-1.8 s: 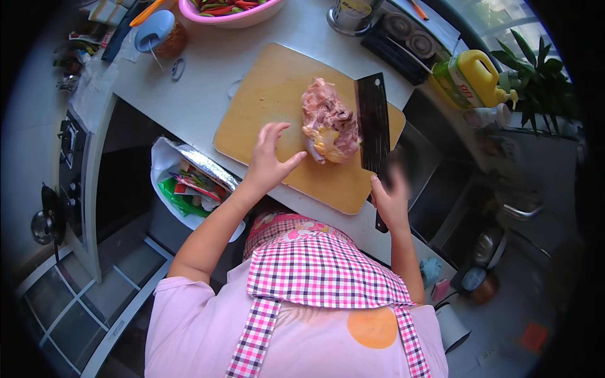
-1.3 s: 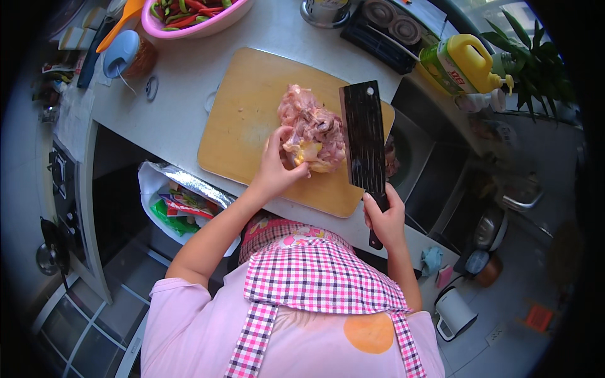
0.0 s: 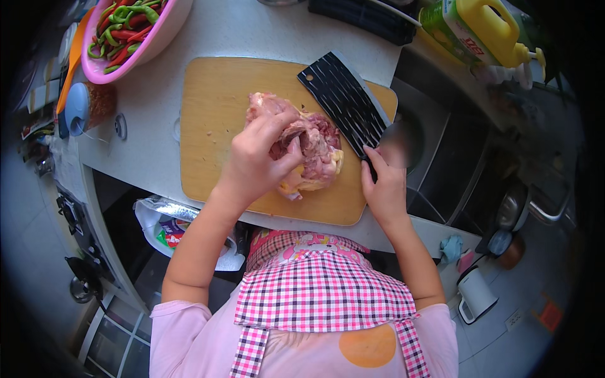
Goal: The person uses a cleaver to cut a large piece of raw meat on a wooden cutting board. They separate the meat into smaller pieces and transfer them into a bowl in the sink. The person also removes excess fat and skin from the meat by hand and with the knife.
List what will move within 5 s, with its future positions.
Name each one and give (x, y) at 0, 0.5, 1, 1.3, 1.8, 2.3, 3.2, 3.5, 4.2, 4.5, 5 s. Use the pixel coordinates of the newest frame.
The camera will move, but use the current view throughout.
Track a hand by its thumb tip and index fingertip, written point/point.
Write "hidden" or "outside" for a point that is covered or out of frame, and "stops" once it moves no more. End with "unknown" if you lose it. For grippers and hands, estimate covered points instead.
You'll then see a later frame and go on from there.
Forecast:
large piece of raw meat: (302, 146) (289, 145) (283, 144) (289, 144) (287, 143) (278, 141) (288, 143) (285, 143) (306, 155) (301, 152) (287, 153)
small scrap of fat: hidden hidden hidden hidden hidden hidden (323, 118) (329, 125) (427, 163) hidden hidden
left hand: (297, 143)/(293, 122) (289, 140)/(290, 116) (292, 147)/(289, 116) (284, 148)/(286, 118) (286, 149)/(279, 108) (268, 150)/(259, 121) (270, 157)/(273, 144) (293, 156)/(291, 127) (294, 138)/(305, 124) (289, 132)/(299, 118) (284, 135)/(293, 121)
right hand: (371, 164)/(369, 144) (308, 145)/(307, 124) (301, 143)/(290, 121) (303, 139)/(293, 122) (301, 138)/(288, 122) (293, 145)/(285, 123) (332, 107)/(318, 101) (341, 116)/(325, 108) (434, 163)/(432, 151) (370, 154)/(365, 141) (300, 147)/(301, 129)

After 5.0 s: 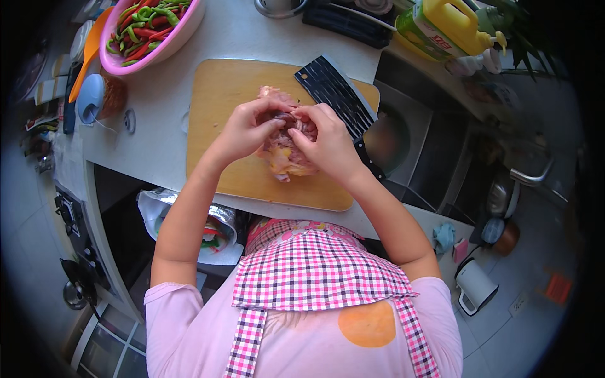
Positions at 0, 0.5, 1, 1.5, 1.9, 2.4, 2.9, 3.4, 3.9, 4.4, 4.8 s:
left hand: (283, 122)/(291, 110) (277, 127)/(282, 114) (284, 127)/(287, 113) (296, 150)/(289, 111) (297, 147)/(291, 109) (297, 144)/(291, 113) (296, 148)/(291, 122) (300, 137)/(304, 122) (290, 142)/(297, 127) (276, 145)/(288, 132) (274, 142)/(281, 131)
right hand: (297, 131)/(298, 117) (296, 132)/(297, 120) (300, 140)/(295, 120) (312, 139)/(311, 122) (301, 129)/(300, 117) (304, 141)/(300, 125) (305, 141)/(305, 127) (312, 145)/(309, 127) (305, 156)/(305, 129) (291, 160)/(300, 131) (292, 160)/(301, 131)

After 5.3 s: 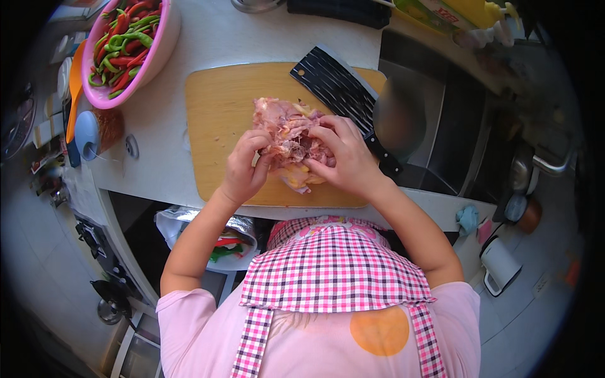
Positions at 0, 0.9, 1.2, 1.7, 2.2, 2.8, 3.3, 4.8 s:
large piece of raw meat: (291, 142) (298, 132) (301, 130) (297, 129) (284, 120) (274, 129) (242, 138) (250, 123)
small dark chunk of meat: hidden (339, 151) (358, 157) (357, 158) hidden hidden hidden hidden
left hand: (270, 151)/(268, 146) (306, 175)/(300, 156) (298, 179)/(293, 167) (293, 165)/(289, 158) (265, 156)/(269, 150) (250, 170)/(261, 164) (240, 194)/(250, 167) (259, 169)/(243, 156)
right hand: (313, 161)/(314, 132) (337, 165)/(334, 144) (347, 166)/(342, 151) (359, 170)/(358, 154) (322, 145)/(320, 136) (290, 162)/(287, 128) (262, 180)/(246, 160) (264, 153)/(269, 145)

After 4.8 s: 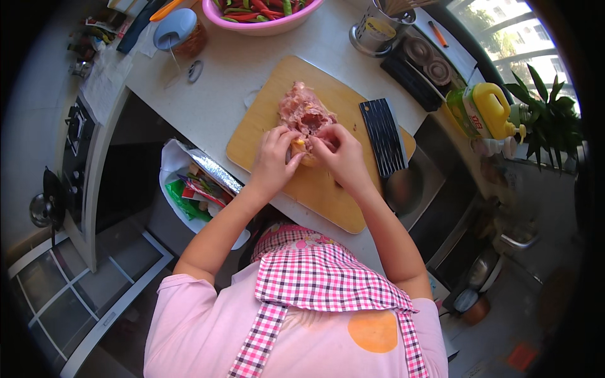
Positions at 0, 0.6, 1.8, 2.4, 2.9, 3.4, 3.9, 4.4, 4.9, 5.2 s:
black cleaver: (384, 140) (384, 140) (384, 140) (384, 140) (384, 140) (384, 140) (383, 139) (414, 163) (380, 175) (373, 183)
large piece of raw meat: (306, 118) (305, 121) (312, 126) (308, 126) (307, 125) (308, 127) stops
small dark chunk of meat: hidden (345, 178) (345, 178) (345, 178) (345, 178) (345, 178) (351, 177) (358, 172) (365, 175) (365, 174)
left hand: (298, 153)/(296, 134) (304, 157)/(299, 145) (302, 126)/(298, 119) (298, 127)/(299, 123) (287, 129)/(291, 119) (286, 139)/(290, 132) (339, 185)/(347, 167) (362, 186)/(358, 183) (350, 180)/(360, 173) (347, 182)/(357, 175)
right hand: (316, 141)/(320, 138) (313, 128)/(322, 129) (321, 108)/(316, 109) (308, 127)/(307, 119) (329, 127)/(326, 122) (418, 176)/(420, 156) (378, 177)/(390, 164) (397, 191)/(407, 182) (375, 216)/(373, 208) (375, 224)/(373, 214)

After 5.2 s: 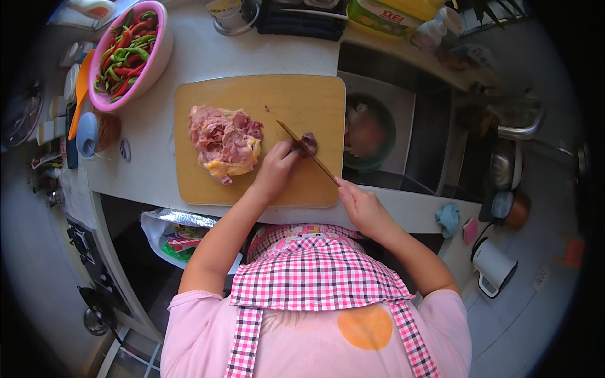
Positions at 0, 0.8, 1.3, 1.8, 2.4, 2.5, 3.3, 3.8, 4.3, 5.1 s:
black cleaver: (308, 153) (285, 146) (317, 130) (318, 137) (304, 154) (305, 151) (297, 147) (301, 145) (282, 127) (273, 123)
small dark chunk of meat: (307, 144) (304, 143) (288, 150) (300, 151) (291, 152) (292, 152) (299, 146) (304, 144) (301, 153) (307, 143)
left hand: (297, 161)/(302, 149) (295, 161)/(294, 153) (289, 164)/(281, 147) (293, 160)/(294, 152) (290, 165)/(286, 157) (291, 162)/(288, 154) (295, 163)/(291, 151) stops
right hand: (341, 190)/(339, 178) (319, 174)/(320, 161) (339, 182)/(337, 168) (343, 186)/(341, 167) (342, 184)/(334, 183) (340, 182)/(334, 188) (332, 183)/(328, 175) (338, 175)/(334, 173) (318, 150)/(319, 160) (311, 149)/(306, 154)

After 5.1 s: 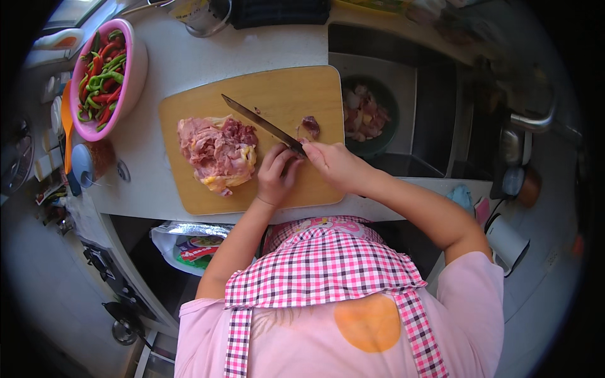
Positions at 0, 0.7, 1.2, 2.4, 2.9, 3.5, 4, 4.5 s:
black cleaver: (266, 125) (280, 130) (417, 126) (447, 146) (445, 145) (447, 148) (436, 131) (438, 122)
small dark chunk of meat: (304, 140) (304, 132) (313, 119) hidden hidden hidden hidden hidden
left hand: (297, 160)/(292, 153) (287, 156)/(283, 147) (320, 136)/(323, 118) (382, 134)/(398, 122) (333, 129)/(329, 105) (354, 128)/(358, 120) (351, 143)/(366, 130) (365, 149)/(378, 125)
right hand: (309, 151)/(304, 155) (321, 162)/(318, 163) (437, 166)/(416, 193) (458, 182)/(435, 205) (455, 180)/(432, 203) (455, 181)/(434, 202) (442, 166)/(427, 182) (444, 149)/(424, 167)

